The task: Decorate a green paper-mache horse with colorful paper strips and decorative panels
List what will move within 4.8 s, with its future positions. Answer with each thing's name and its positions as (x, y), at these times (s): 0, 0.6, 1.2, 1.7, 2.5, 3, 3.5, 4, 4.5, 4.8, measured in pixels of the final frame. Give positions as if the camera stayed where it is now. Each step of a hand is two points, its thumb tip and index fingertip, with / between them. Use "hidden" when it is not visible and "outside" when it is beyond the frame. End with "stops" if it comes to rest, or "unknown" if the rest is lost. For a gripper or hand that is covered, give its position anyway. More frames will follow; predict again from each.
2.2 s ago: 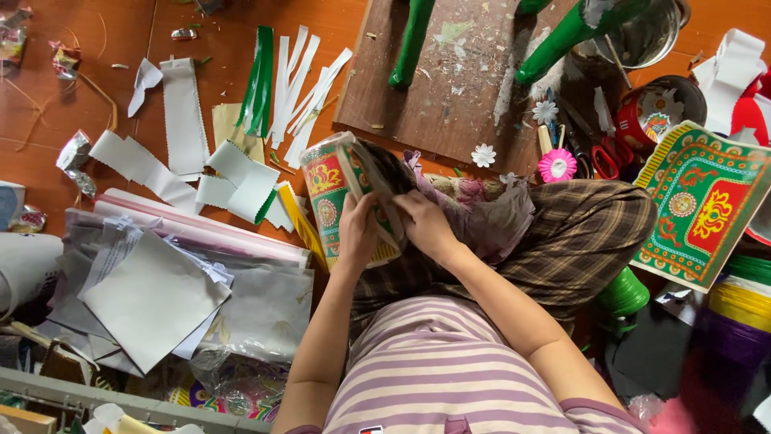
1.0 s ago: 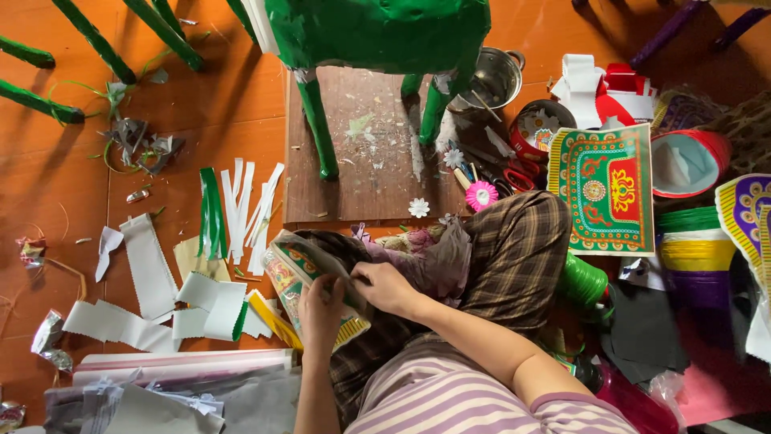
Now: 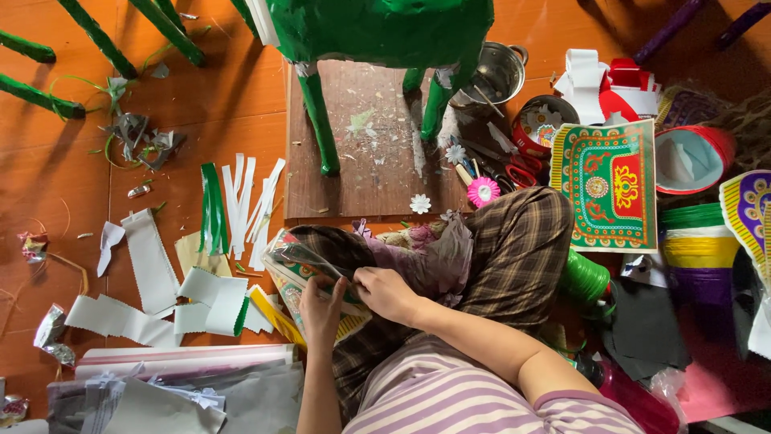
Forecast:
left hand: (346, 279)/(331, 283) (344, 282)/(333, 286) (344, 281)/(334, 286) (345, 281)/(335, 284) (337, 284)/(336, 289) (336, 287)/(334, 289) (330, 278)/(335, 283) (333, 281)/(333, 287) (335, 281)/(332, 284) (339, 288)/(317, 270)
right hand: (360, 286)/(355, 281) (356, 293)/(353, 293) (358, 293)/(351, 292) (354, 297)/(353, 293) (355, 293)/(358, 291) (372, 291)/(341, 290) (361, 296)/(361, 297) (358, 294)/(348, 289) (356, 291)/(359, 295) (353, 283)/(342, 267)

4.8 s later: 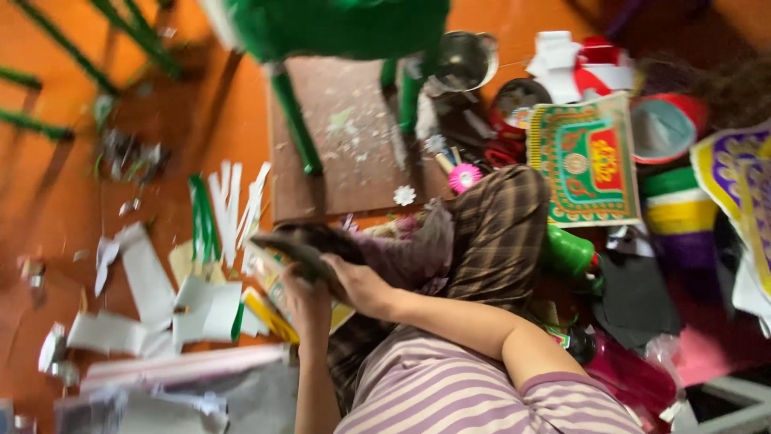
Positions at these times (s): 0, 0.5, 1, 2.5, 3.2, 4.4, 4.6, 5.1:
plastic-wrapped pack of green decorative panels: (301, 275) (304, 265) (313, 276) (300, 278) (290, 259) (340, 258) (338, 254) (334, 255)
left hand: (320, 281)/(297, 265) (318, 279)/(318, 261) (314, 283)/(314, 270) (258, 305)/(233, 303) (230, 287)/(192, 285) (294, 225)/(296, 237) stops
right hand: (331, 275)/(319, 260) (338, 276)/(335, 249) (366, 260)/(364, 257) (324, 287)/(339, 235) (320, 263)/(295, 243) (415, 159)/(418, 152) (420, 156)/(423, 155) (434, 150)/(438, 149)

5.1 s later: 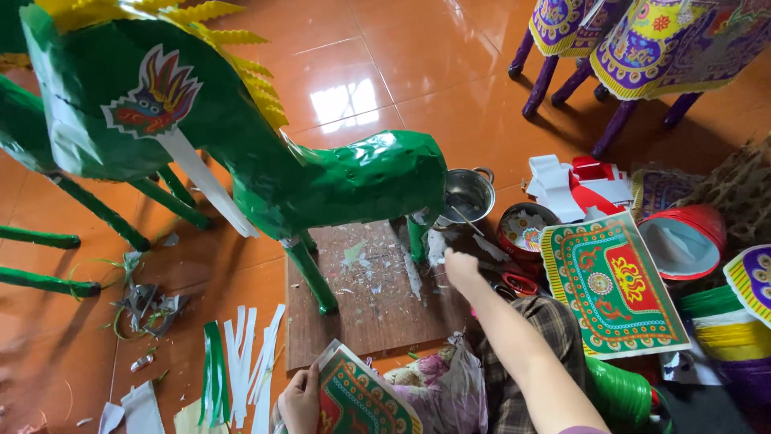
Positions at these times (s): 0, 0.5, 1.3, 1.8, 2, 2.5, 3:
plastic-wrapped pack of green decorative panels: (361, 399) (372, 401) (407, 359) (403, 309) (394, 311) (396, 303) (400, 307)
left hand: (313, 367)/(315, 375) (333, 346)/(334, 347) (359, 327)/(373, 305) (351, 325)/(342, 308) (351, 320)/(339, 300) (363, 313)/(350, 303) (361, 317)/(340, 297)
right hand: (452, 260)/(455, 258) (423, 305)/(414, 297) (410, 369)/(393, 352) (441, 279)/(441, 271) (422, 284)/(433, 269) (443, 281)/(451, 256) (451, 289)/(439, 267)

